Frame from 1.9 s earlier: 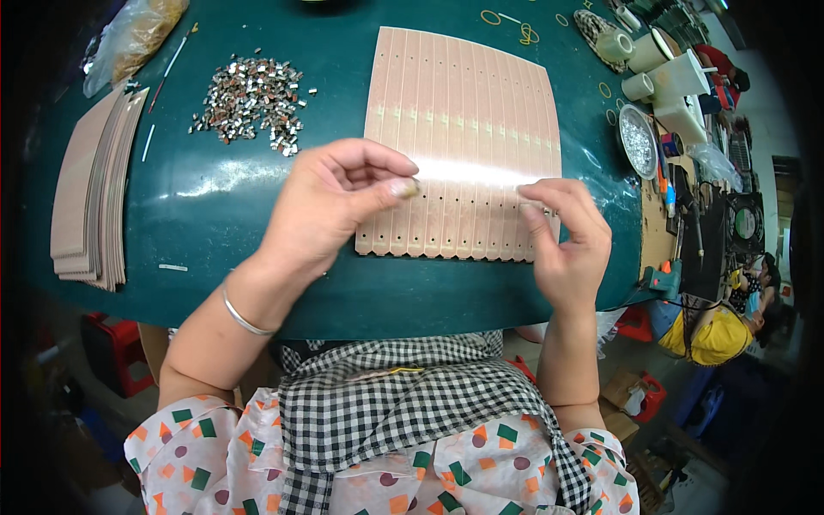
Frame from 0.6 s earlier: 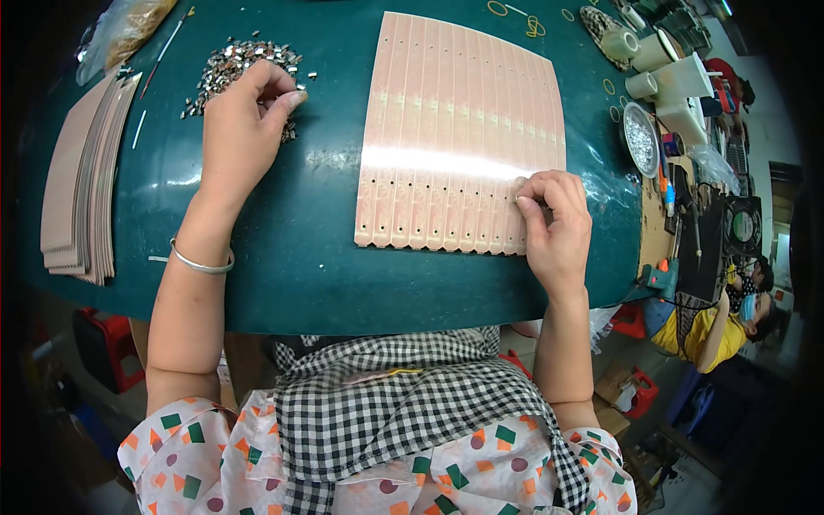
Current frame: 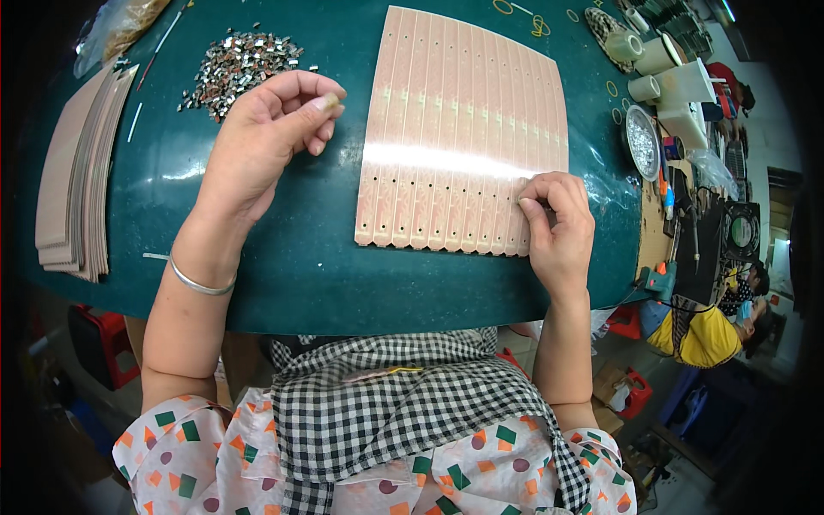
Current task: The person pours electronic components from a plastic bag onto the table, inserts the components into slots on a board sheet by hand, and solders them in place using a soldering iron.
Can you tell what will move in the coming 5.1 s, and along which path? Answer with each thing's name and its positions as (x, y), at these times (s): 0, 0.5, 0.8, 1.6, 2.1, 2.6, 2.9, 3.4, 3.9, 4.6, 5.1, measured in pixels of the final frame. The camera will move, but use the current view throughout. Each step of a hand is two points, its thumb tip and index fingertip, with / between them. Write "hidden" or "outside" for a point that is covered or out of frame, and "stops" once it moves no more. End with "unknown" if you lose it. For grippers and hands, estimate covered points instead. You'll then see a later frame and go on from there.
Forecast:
left hand: (329, 95)/(341, 94) (430, 172)/(435, 166) (477, 208)/(480, 211) (370, 116)/(392, 104) (413, 152)/(423, 145) (446, 188)/(450, 189) (387, 157)/(387, 150) (295, 121)/(292, 113) (301, 113)/(302, 105) (317, 120)/(329, 110) (423, 196)/(418, 158)
right hand: (527, 203)/(533, 199) (524, 205)/(532, 196) (484, 227)/(500, 208) (517, 199)/(520, 195) (518, 202)/(518, 193) (464, 203)/(472, 191) (505, 191)/(515, 186) (510, 198)/(512, 195) (512, 197)/(513, 192) (509, 195)/(506, 192) (445, 214)/(451, 199)

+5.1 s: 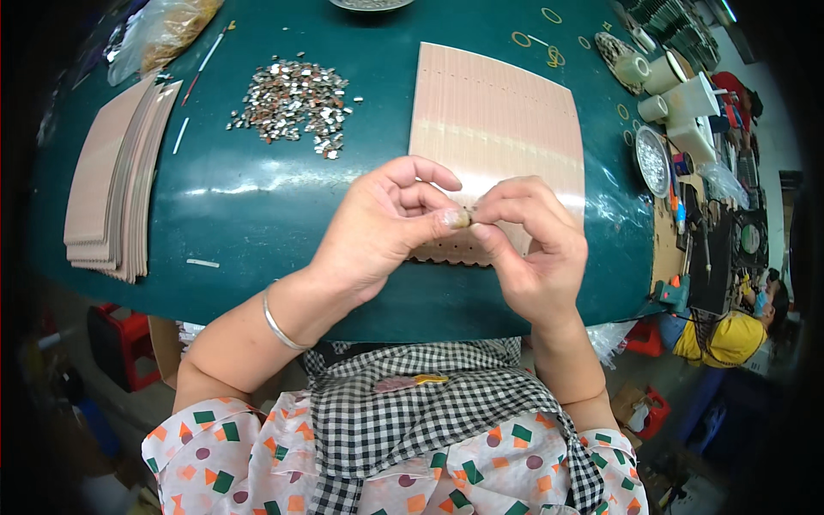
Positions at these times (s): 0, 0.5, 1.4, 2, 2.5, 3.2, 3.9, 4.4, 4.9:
left hand: (462, 214)/(456, 182) (341, 143)/(336, 125) (367, 135)/(368, 137) (463, 218)/(472, 214) (341, 142)/(333, 135) (391, 158)/(391, 154) (356, 158)/(353, 146) (345, 148)/(340, 138) (378, 160)/(380, 159)
right hand: (478, 231)/(485, 217) (525, 211)/(531, 207) (512, 218)/(516, 209) (490, 217)/(500, 211) (505, 212)/(507, 205) (507, 208)/(506, 201) (494, 207)/(495, 203) stops

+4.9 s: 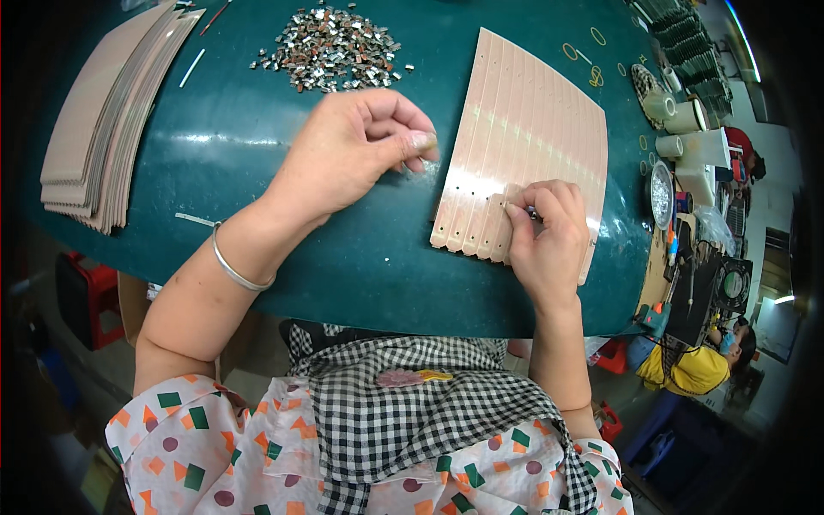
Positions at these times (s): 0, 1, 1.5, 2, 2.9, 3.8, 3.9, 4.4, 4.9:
left hand: (429, 139)/(428, 138) (366, 109)/(363, 103) (393, 113)/(393, 106) (483, 201)/(491, 186) (393, 105)/(397, 89) (392, 96)/(390, 92) (420, 117)/(429, 111) (469, 171)/(469, 161) (458, 166)/(461, 150)
right hand: (519, 212)/(523, 203) (507, 204)/(510, 200) (507, 203)/(509, 198) (488, 229)/(507, 211) (514, 208)/(521, 203) (497, 196)/(499, 190) (498, 198)/(500, 190) (479, 196)/(488, 186) (492, 206)/(499, 197)

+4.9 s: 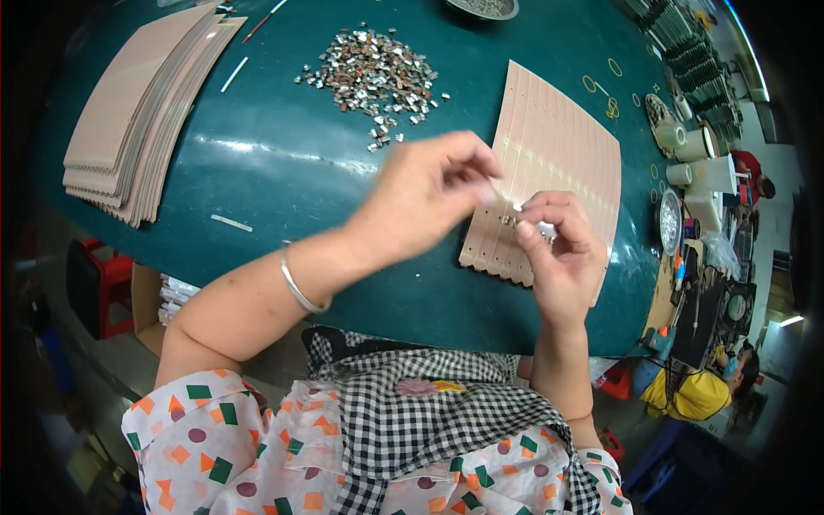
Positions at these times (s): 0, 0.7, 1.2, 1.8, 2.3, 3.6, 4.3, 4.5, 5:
pink and white circuit board sheet: (554, 178) (554, 178) (554, 178) (554, 178) (554, 178) (554, 178) (577, 199) (596, 189) (602, 183)
left hand: (488, 190)/(491, 176) (403, 143)/(393, 129) (465, 176)/(469, 166) (492, 209)/(500, 187) (485, 211)/(491, 212) (449, 235)/(454, 222) (477, 215)/(492, 210) (526, 171)/(543, 135) (532, 153)/(557, 133)
right hand: (515, 228)/(523, 220) (506, 217)/(510, 215) (510, 217)/(518, 204) (494, 226)/(513, 214) (495, 231)/(507, 220) (502, 215)/(504, 203) (630, 295)/(647, 287) (663, 271)/(681, 266) (666, 262)/(681, 250)

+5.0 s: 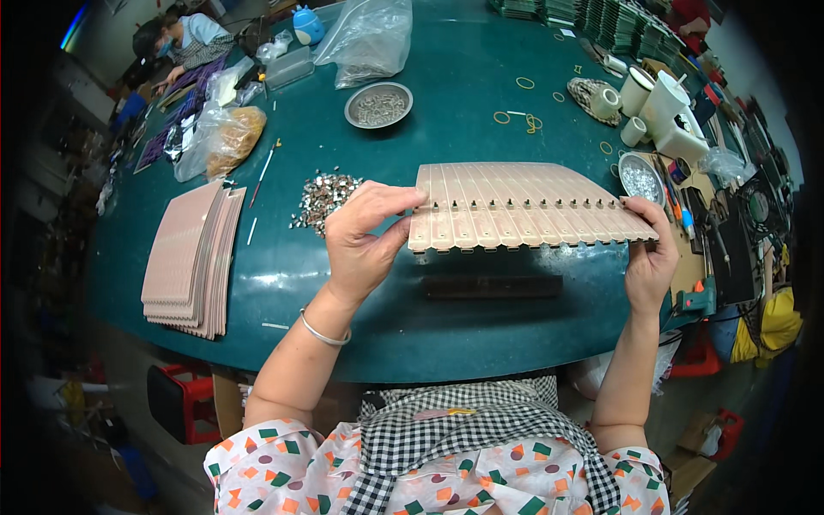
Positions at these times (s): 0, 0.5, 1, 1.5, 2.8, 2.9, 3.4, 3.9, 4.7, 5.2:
pink and white circuit board sheet: (518, 201) (519, 205) (523, 208) (520, 207) (613, 175) (610, 195) (536, 265) (523, 256) stops
dark flat metal bar: (493, 287) (493, 287) (493, 287) (493, 287) (501, 286) (484, 295) (359, 257) (528, 251) (529, 255) (523, 232)
left hand: (418, 220)/(420, 199) (419, 222)/(420, 200) (461, 235)/(460, 204) (454, 227)/(462, 203) (474, 305)/(474, 278) (451, 313)/(450, 288) (329, 295)/(323, 276) (491, 271)/(488, 246) (518, 274)/(514, 250) (506, 248)/(501, 225)
right hand: (626, 226)/(630, 206) (624, 227)/(627, 209) (612, 231)/(623, 204) (612, 231)/(618, 214) (670, 248)/(667, 276) (668, 266)/(660, 294) (571, 336)/(562, 348) (548, 369)/(538, 370) (456, 169)/(466, 164) (451, 164)/(448, 161)

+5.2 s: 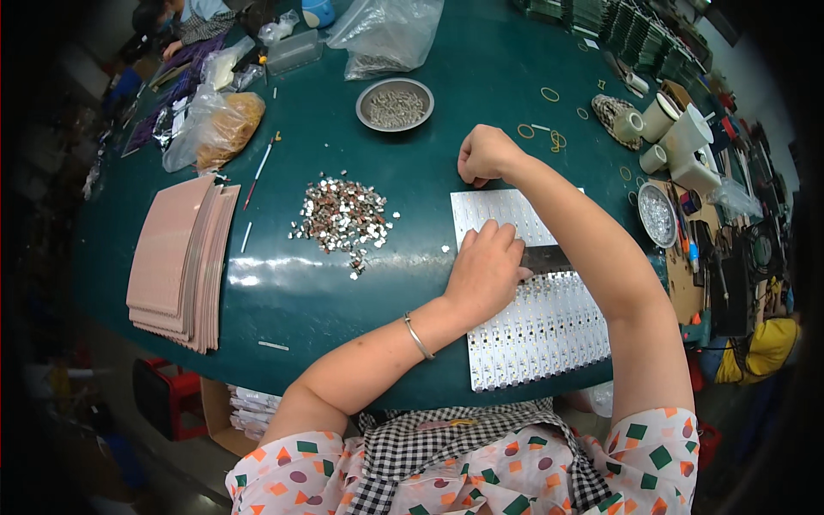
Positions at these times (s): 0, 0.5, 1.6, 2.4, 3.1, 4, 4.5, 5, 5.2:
dark flat metal bar: (541, 260) (539, 261) (560, 293) (544, 294) stops
soldering iron: hidden hidden hidden (729, 277) (678, 377) (628, 423) (661, 418) (719, 434) (699, 413)
thin solder wire: hidden hidden hidden hidden hidden hidden hidden (485, 430) (396, 437)
left hand: (522, 275)/(519, 252) (519, 275)/(516, 253) (516, 306)/(520, 282) (416, 417)/(426, 383) (639, 369)/(661, 347) (513, 398)/(508, 389) (602, 445)/(597, 435) (240, 404)/(245, 401) (104, 424)/(109, 414)
right hand: (469, 177)/(466, 174) (428, 87)/(425, 78) (628, 350)/(625, 341) (728, 258)/(725, 258) (670, 357)/(680, 367) (617, 412)/(627, 414) (661, 402)/(664, 404) (727, 419)/(724, 419) (696, 416)/(698, 410)

